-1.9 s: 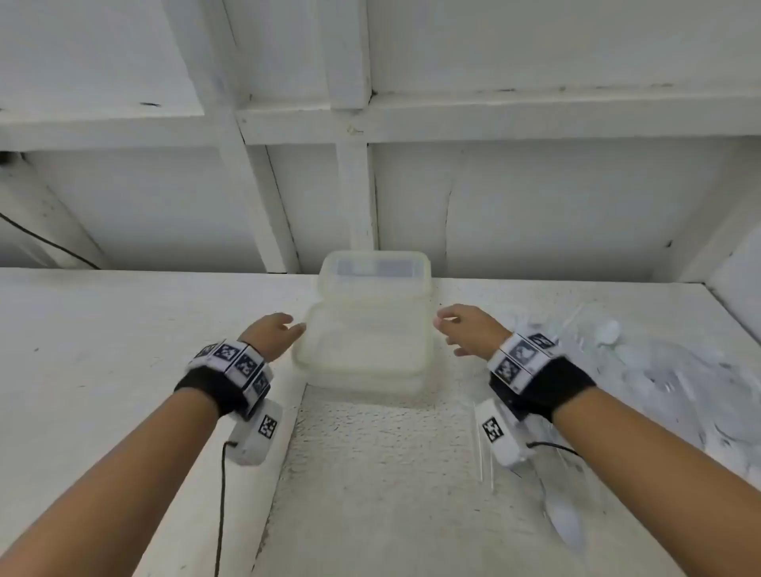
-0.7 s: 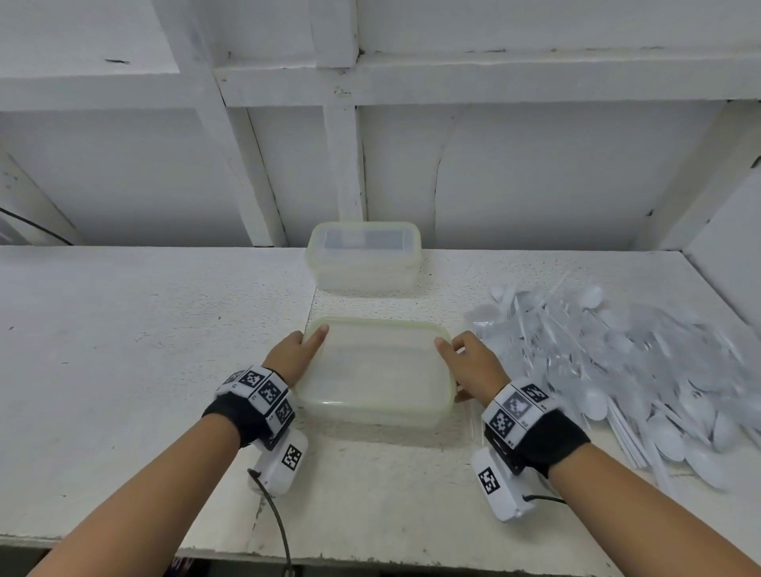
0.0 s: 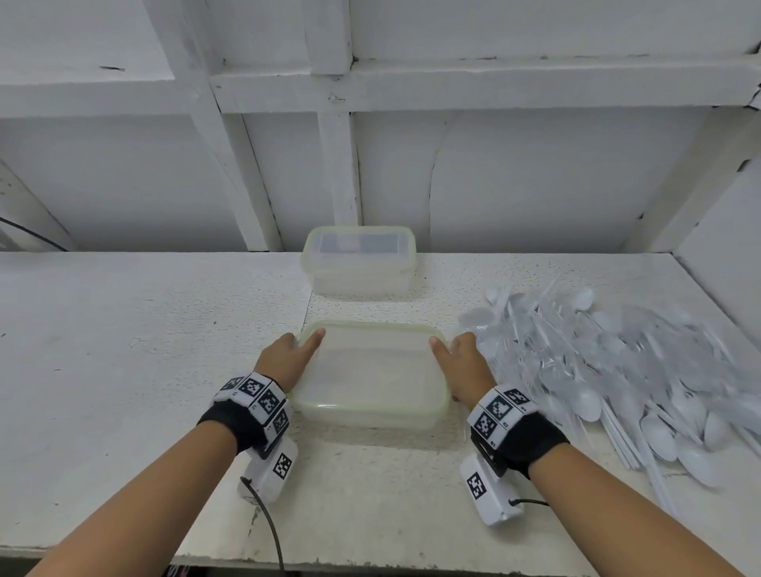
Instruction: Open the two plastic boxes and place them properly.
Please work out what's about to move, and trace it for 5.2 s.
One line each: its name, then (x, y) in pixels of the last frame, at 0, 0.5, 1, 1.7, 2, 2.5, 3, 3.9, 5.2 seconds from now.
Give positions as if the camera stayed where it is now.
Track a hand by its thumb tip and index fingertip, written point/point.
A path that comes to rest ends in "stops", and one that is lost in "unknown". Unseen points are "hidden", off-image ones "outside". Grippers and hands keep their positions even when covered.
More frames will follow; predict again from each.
large clear plastic box: (371, 379) (374, 363) stops
large clear lid with green seal: (371, 368) (374, 353) (372, 351) (374, 350) (373, 351) (366, 335) (435, 300) (387, 383) (373, 379)
left hand: (319, 329)/(301, 355) (338, 346)/(327, 375) (335, 345)/(341, 346) (336, 346)/(330, 349) (334, 348)/(330, 351) (332, 283)/(340, 305) (326, 359)/(313, 319) (342, 352)/(309, 319) (291, 244)/(292, 254)
right hand: (431, 335)/(447, 346) (422, 387)/(436, 398) (410, 326)/(418, 337) (402, 320)/(414, 342) (402, 321)/(418, 338) (360, 387)/(382, 320) (469, 313)/(461, 286) (440, 363)/(436, 366) (433, 236)/(438, 249)

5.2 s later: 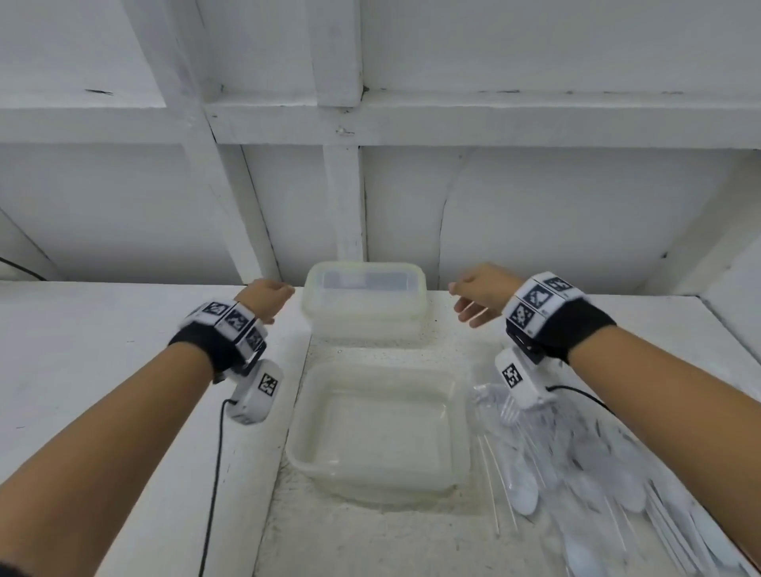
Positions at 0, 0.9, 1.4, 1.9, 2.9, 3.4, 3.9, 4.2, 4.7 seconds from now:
small clear plastic box: (365, 307) (365, 315) (368, 318) (364, 319) (364, 321) (365, 318) (368, 321) (368, 316) (328, 294)
small clear lid with green seal: (365, 289) (364, 299) (367, 303) (363, 308) (363, 310) (362, 306) (390, 258) (419, 265) (388, 314)
left hand: (290, 286)/(291, 296) (303, 295)/(301, 302) (314, 303)/(309, 336) (328, 321)/(328, 338) (329, 317)/(320, 336) (330, 312)/(320, 334) (306, 285)/(294, 294) (300, 296)/(299, 305) (256, 286)/(258, 293)
right hand: (450, 285)/(454, 296) (421, 297)/(421, 303) (425, 306)/(430, 314) (411, 325)/(422, 333) (379, 280)/(395, 297) (380, 282)/(386, 272) (427, 256)/(413, 241) (454, 257)/(442, 243) (422, 284)/(413, 279)

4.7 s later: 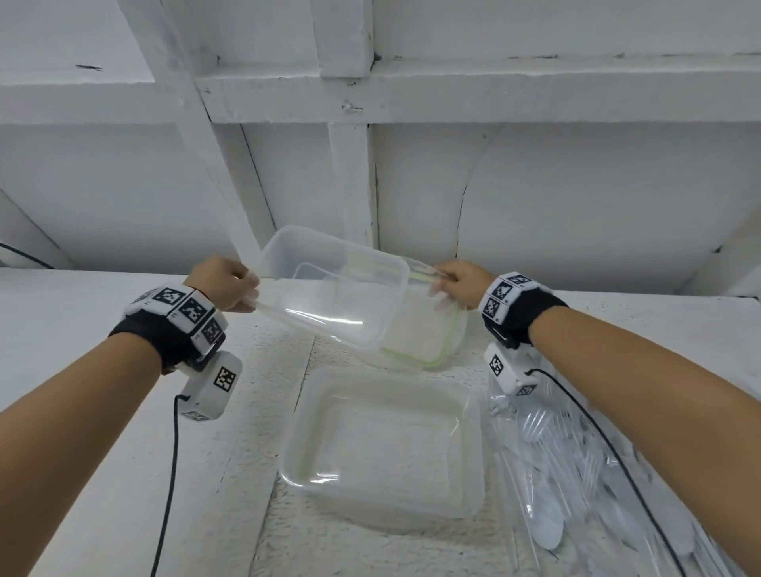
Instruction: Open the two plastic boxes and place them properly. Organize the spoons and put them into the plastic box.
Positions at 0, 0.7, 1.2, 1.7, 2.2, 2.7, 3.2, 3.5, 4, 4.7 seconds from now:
large clear plastic box: (384, 444) (384, 444) (384, 444) (384, 444) (384, 444) (373, 436) (363, 426) (394, 421) stops
large clear lid with green seal: (385, 456) (385, 456) (385, 456) (385, 456) (385, 456) (375, 443) (365, 428) (376, 431) hidden hidden
small clear plastic box: (333, 289) (389, 311) (372, 303) (370, 297) stops
small clear lid with green seal: (398, 312) (387, 325) (373, 317) stops
bunch of white plastic spoons: hidden hidden hidden hidden hidden hidden hidden hidden (658, 367) (651, 345)
left hand: (255, 280)/(257, 288) (328, 291)/(325, 300) (310, 287)/(312, 314) (295, 285)/(292, 306) (310, 375)/(307, 405) (301, 388)/(304, 411) (291, 369)/(292, 389) (329, 341)/(326, 326) (565, 327)/(553, 336) (541, 338)/(538, 347)
right hand: (437, 280)/(426, 274) (446, 318)/(453, 328) (432, 294)/(433, 307) (453, 288)/(457, 305) (480, 416)/(488, 426) (461, 421)/(450, 429) (450, 393)/(443, 408) (550, 406)/(538, 412) (695, 349)/(687, 350) (667, 342)/(662, 340)

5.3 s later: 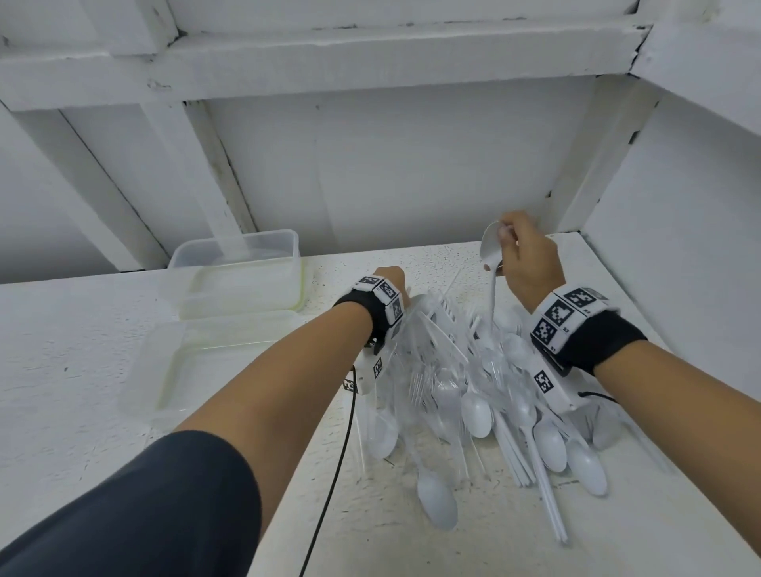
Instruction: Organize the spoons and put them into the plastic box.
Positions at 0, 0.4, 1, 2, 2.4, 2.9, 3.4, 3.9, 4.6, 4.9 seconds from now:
bunch of white plastic spoons: hidden hidden hidden (360, 262) (365, 261) (388, 264) (419, 294) (380, 273) (343, 263) (287, 255)
bunch of white plastic spoons: (492, 259) (476, 263) (489, 290) (425, 287) (444, 296) (459, 284) (480, 238) (436, 238) (420, 235) (359, 277)
left hand: (408, 297)/(396, 304) (414, 264)/(410, 261) (386, 327)/(369, 333) (379, 256)/(355, 250) (352, 274)/(363, 259) (386, 287)/(379, 278) (409, 306)/(398, 307) (377, 266)/(370, 272) (345, 257)/(351, 262) (287, 246)/(289, 250)
right hand: (505, 227)/(497, 223) (480, 244)/(472, 246) (497, 272)/(485, 270) (437, 277)/(439, 285) (450, 287)/(451, 289) (482, 265)/(483, 267) (496, 255)/(485, 258) (444, 252)/(437, 256) (421, 253)/(431, 250) (362, 278)/(381, 276)

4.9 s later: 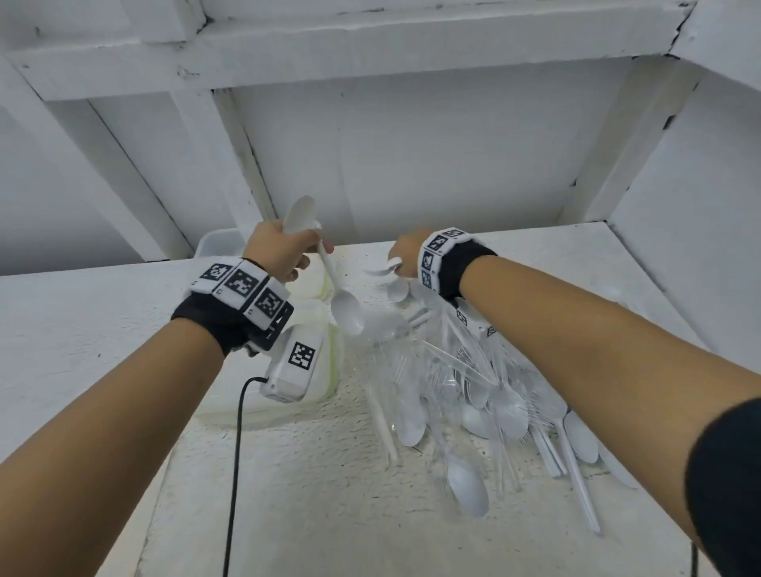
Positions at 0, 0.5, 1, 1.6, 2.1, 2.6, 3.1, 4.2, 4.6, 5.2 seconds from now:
bunch of white plastic spoons: (316, 244) (303, 247) (437, 248) (444, 261) (411, 205) (348, 271) (308, 284) (351, 319) (351, 329) (373, 321)
bunch of white plastic spoons: (384, 267) (387, 258) (502, 233) (498, 243) (492, 219) (410, 273) (397, 301) (401, 284) (386, 289) hidden
left hand: (316, 235)/(319, 239) (305, 236)/(309, 240) (441, 265)/(429, 260) (432, 250)/(422, 262) (411, 194)/(400, 209) (373, 260)/(381, 275) (289, 257)/(295, 250) (365, 298)/(365, 323) (364, 324)/(378, 327) (354, 273)/(386, 287)
right hand: (386, 268)/(406, 265) (391, 256)/(407, 263) (518, 235)/(522, 242) (512, 248)/(508, 255) (486, 209)/(478, 214) (408, 274)/(404, 268) (375, 301)/(369, 300) (383, 277)/(375, 290) (383, 296)/(376, 303) (363, 290)/(380, 291)

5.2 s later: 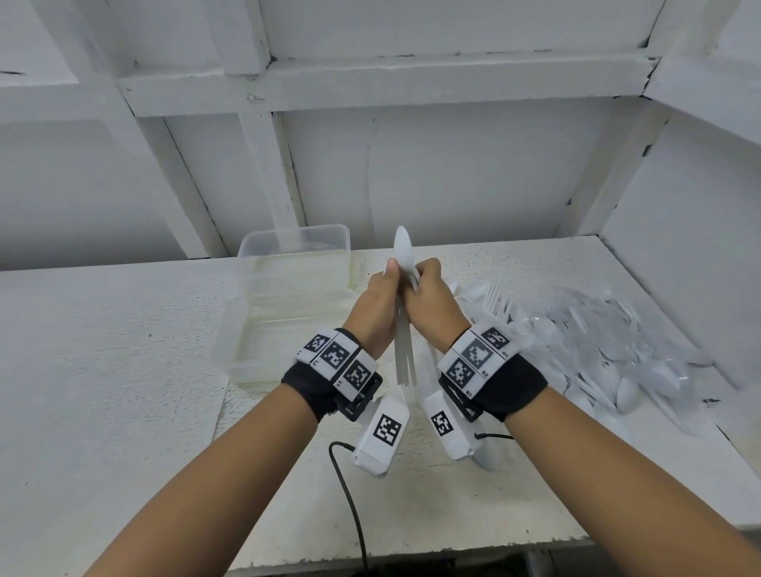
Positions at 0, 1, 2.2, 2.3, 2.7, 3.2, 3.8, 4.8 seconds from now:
bunch of white plastic spoons: (403, 297) (372, 299) (363, 310) (365, 311) (322, 269) (269, 342) (263, 357) (257, 364)
left hand: (390, 255)/(412, 273) (371, 274)/(377, 267) (364, 254)/(376, 269) (347, 249)/(356, 264) (309, 244)/(328, 258) (223, 318)/(220, 312) (224, 328)/(230, 321) (447, 298)/(451, 300)
right hand: (396, 270)/(410, 272) (382, 305)/(382, 276) (385, 269)/(368, 262) (389, 269)/(379, 259) (356, 292)/(346, 266) (296, 329)/(293, 330) (298, 354)/(295, 354) (501, 322)/(495, 314)

